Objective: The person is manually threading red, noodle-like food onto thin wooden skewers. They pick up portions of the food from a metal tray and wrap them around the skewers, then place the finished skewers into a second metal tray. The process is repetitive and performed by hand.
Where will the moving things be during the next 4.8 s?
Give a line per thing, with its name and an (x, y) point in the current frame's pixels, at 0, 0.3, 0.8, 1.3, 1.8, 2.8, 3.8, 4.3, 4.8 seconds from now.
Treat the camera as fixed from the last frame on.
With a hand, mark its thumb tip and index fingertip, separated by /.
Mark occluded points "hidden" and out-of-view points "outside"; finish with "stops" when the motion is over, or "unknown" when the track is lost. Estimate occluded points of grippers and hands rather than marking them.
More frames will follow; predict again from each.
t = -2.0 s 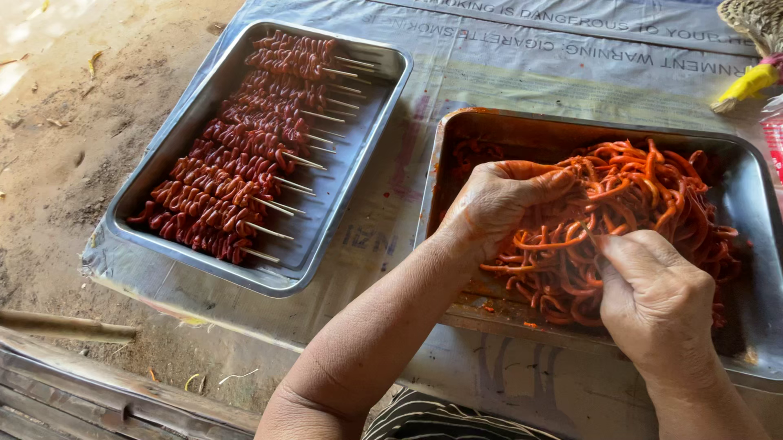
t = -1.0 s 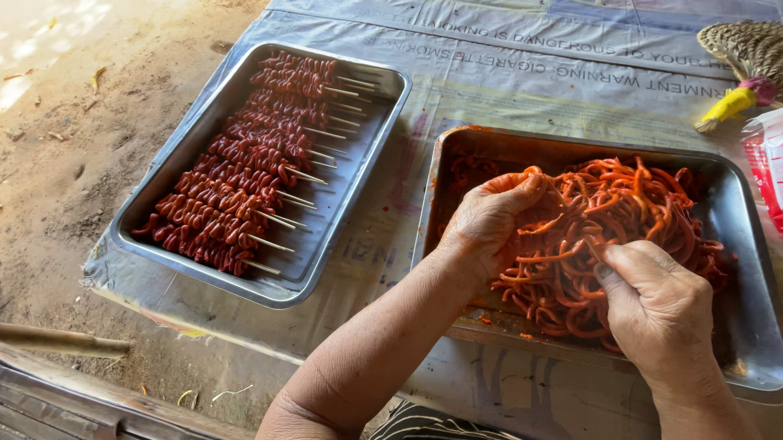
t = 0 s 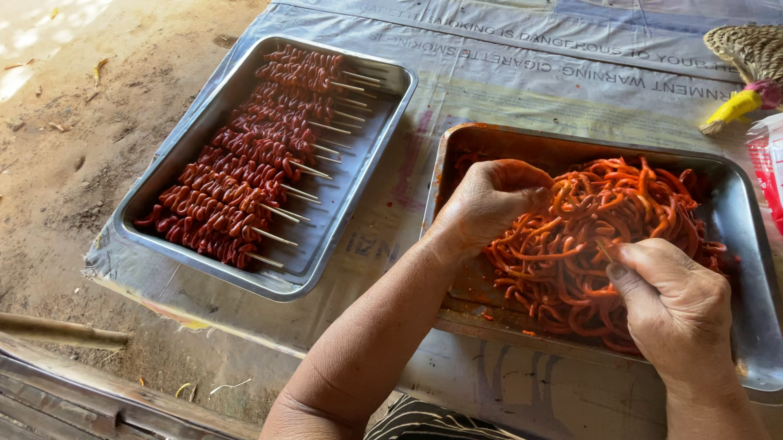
left hand: (553, 194)/(556, 184) (553, 180)/(555, 175) (547, 185)/(550, 173) (566, 193)/(554, 171) (539, 175)/(553, 182) (551, 186)/(557, 184) (555, 206)/(557, 192) (576, 226)/(577, 212) (558, 195)/(573, 200)
right hand: (611, 266)/(616, 251) (615, 264)/(618, 256) (610, 268)/(611, 254) (608, 265)/(612, 257) (605, 272)/(608, 257) (612, 269)/(615, 259) (600, 278)/(602, 263) (604, 271)/(605, 259) (598, 275)/(601, 269)

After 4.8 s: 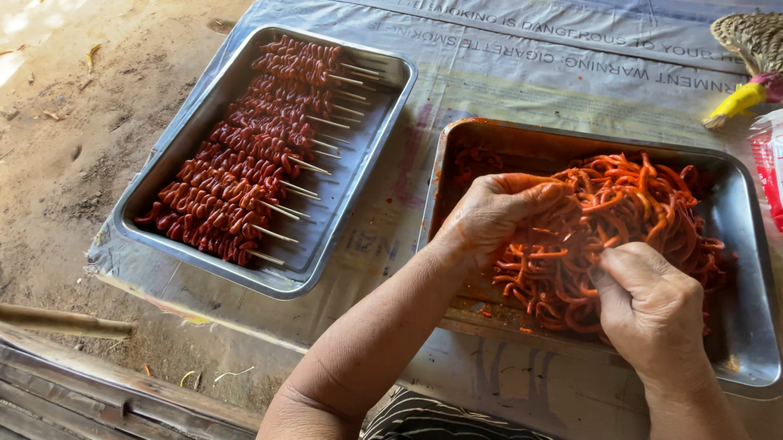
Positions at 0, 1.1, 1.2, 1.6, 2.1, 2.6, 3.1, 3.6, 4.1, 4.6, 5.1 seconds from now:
thin wooden skewer: (589, 229) (652, 195) (676, 189) (728, 165) (608, 194) (572, 202) (576, 204) (575, 209) stops
long red-orange food strand: (580, 208) (642, 177) (665, 172) (722, 124) (599, 180) (563, 189) (566, 191) (566, 195) (561, 201) stops
left hand: (557, 185)/(572, 190) (554, 249)/(560, 244) (553, 249)/(556, 241) (605, 66)/(612, 73) (526, 151)/(524, 139) (522, 148)/(532, 154) (533, 152)/(539, 156) (539, 151)/(540, 146) (525, 160)/(527, 153) (539, 176)/(538, 165) (554, 175)/(560, 183)
right hand: (596, 264)/(599, 259) (666, 246)/(664, 238) (684, 242)/(686, 233) (740, 229)/(751, 213) (628, 227)/(633, 215) (600, 241)/(609, 230) (604, 244)/(609, 231) (603, 245)/(608, 236) (599, 246)/(604, 240) stops

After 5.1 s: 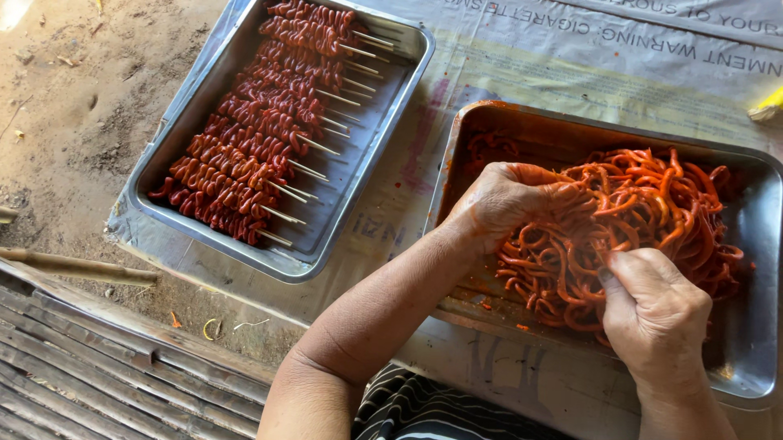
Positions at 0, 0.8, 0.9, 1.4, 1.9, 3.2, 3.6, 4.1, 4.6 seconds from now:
left hand: (573, 188)/(580, 193) (546, 160)/(557, 161) (547, 160)/(556, 168) (567, 186)/(569, 180) (553, 183)/(559, 176) (557, 173)/(554, 193) (547, 161)/(556, 164) (557, 176)/(564, 174) (568, 194)/(577, 178)

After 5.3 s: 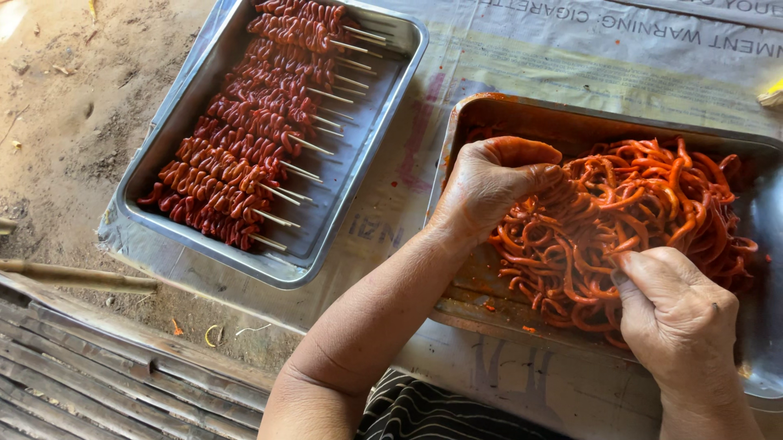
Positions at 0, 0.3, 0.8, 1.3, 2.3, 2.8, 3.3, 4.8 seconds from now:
thin wooden skewer: (595, 222) (602, 224) (638, 214) (626, 219) (619, 215) (615, 212) (611, 215) (632, 204)
long red-orange food strand: (586, 209) (593, 211) (632, 197) (621, 203) (612, 198) (608, 197) (606, 202) (629, 203)
left hand: (557, 169)/(556, 157) (574, 175)/(574, 163) (582, 183)/(589, 179) (624, 215)/(634, 183) (617, 222)/(622, 199) (596, 173)/(611, 150) (613, 210)/(621, 193) (584, 179)/(593, 186)
right hand: (616, 267)/(622, 258) (618, 262)/(622, 253) (657, 268)/(659, 259) (642, 260)/(653, 249) (639, 267)/(650, 258) (644, 271)/(652, 260) (638, 273)/(653, 261) (650, 263)/(663, 255)

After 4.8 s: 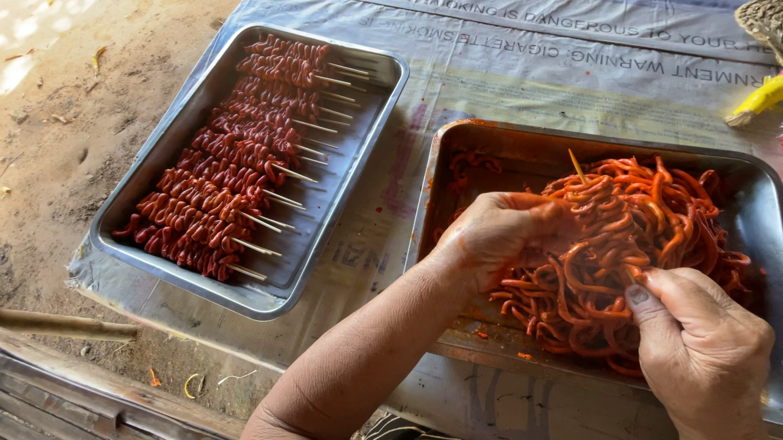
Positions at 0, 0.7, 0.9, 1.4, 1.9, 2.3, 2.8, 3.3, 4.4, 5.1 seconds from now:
thin wooden skewer: (608, 226) (577, 236) (578, 237) (584, 240) (589, 239) (578, 240) (579, 242) (588, 240) stops
long red-orange food strand: (606, 225) (574, 229) (575, 229) (579, 233) (584, 232) (575, 233) (575, 235) (583, 233) stops
left hand: (559, 203)/(570, 212) (526, 167)/(534, 169) (530, 172)/(534, 169) (532, 176)/(536, 177) (532, 184)/(541, 175) (517, 170)/(524, 164) (520, 171)/(521, 161) (541, 176)/(532, 165) (530, 179)/(538, 178) (528, 158)/(538, 172)
right hand: (635, 285)/(646, 276) (616, 298)/(623, 286) (619, 299)/(623, 286) (625, 305)/(629, 286) (628, 304)/(630, 286) (622, 301)/(630, 285) (623, 301)/(629, 286) (623, 298)/(627, 279) (623, 296)/(628, 281) (627, 304)/(627, 290)

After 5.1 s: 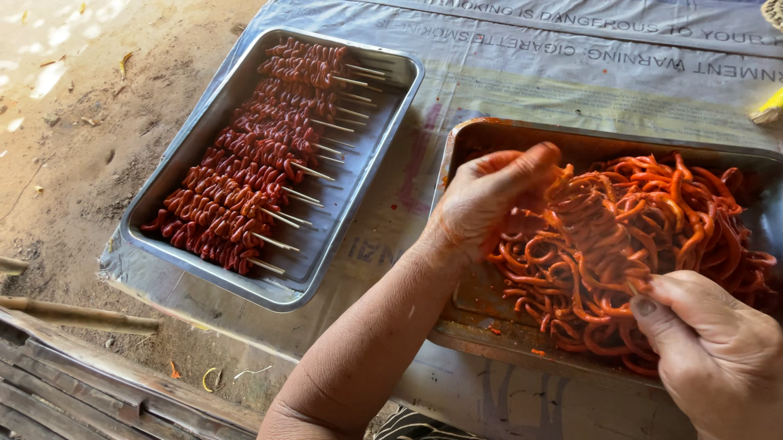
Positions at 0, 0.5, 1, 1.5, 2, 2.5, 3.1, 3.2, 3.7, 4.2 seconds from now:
thin wooden skewer: (598, 235) (598, 240) (594, 236) (594, 239) (595, 239) (594, 237) (601, 228) (602, 223) (595, 216) (596, 220)
left hand: (541, 155)/(551, 170) (538, 176)/(550, 171) (529, 165)/(538, 162) (544, 171)/(542, 149) (558, 178)/(570, 182) (556, 175)/(574, 176) (580, 200)/(595, 195) (595, 217)/(608, 204) (601, 220)/(608, 195) (596, 221)/(609, 208)
right hand: (643, 303)/(642, 290) (640, 299)/(641, 285) (633, 301)/(638, 282) (631, 306)/(635, 292) (627, 298)/(632, 286) (626, 295)/(633, 283) (631, 297)/(629, 284) (630, 290)/(629, 270) (622, 290)/(627, 269) (630, 295)/(635, 277)

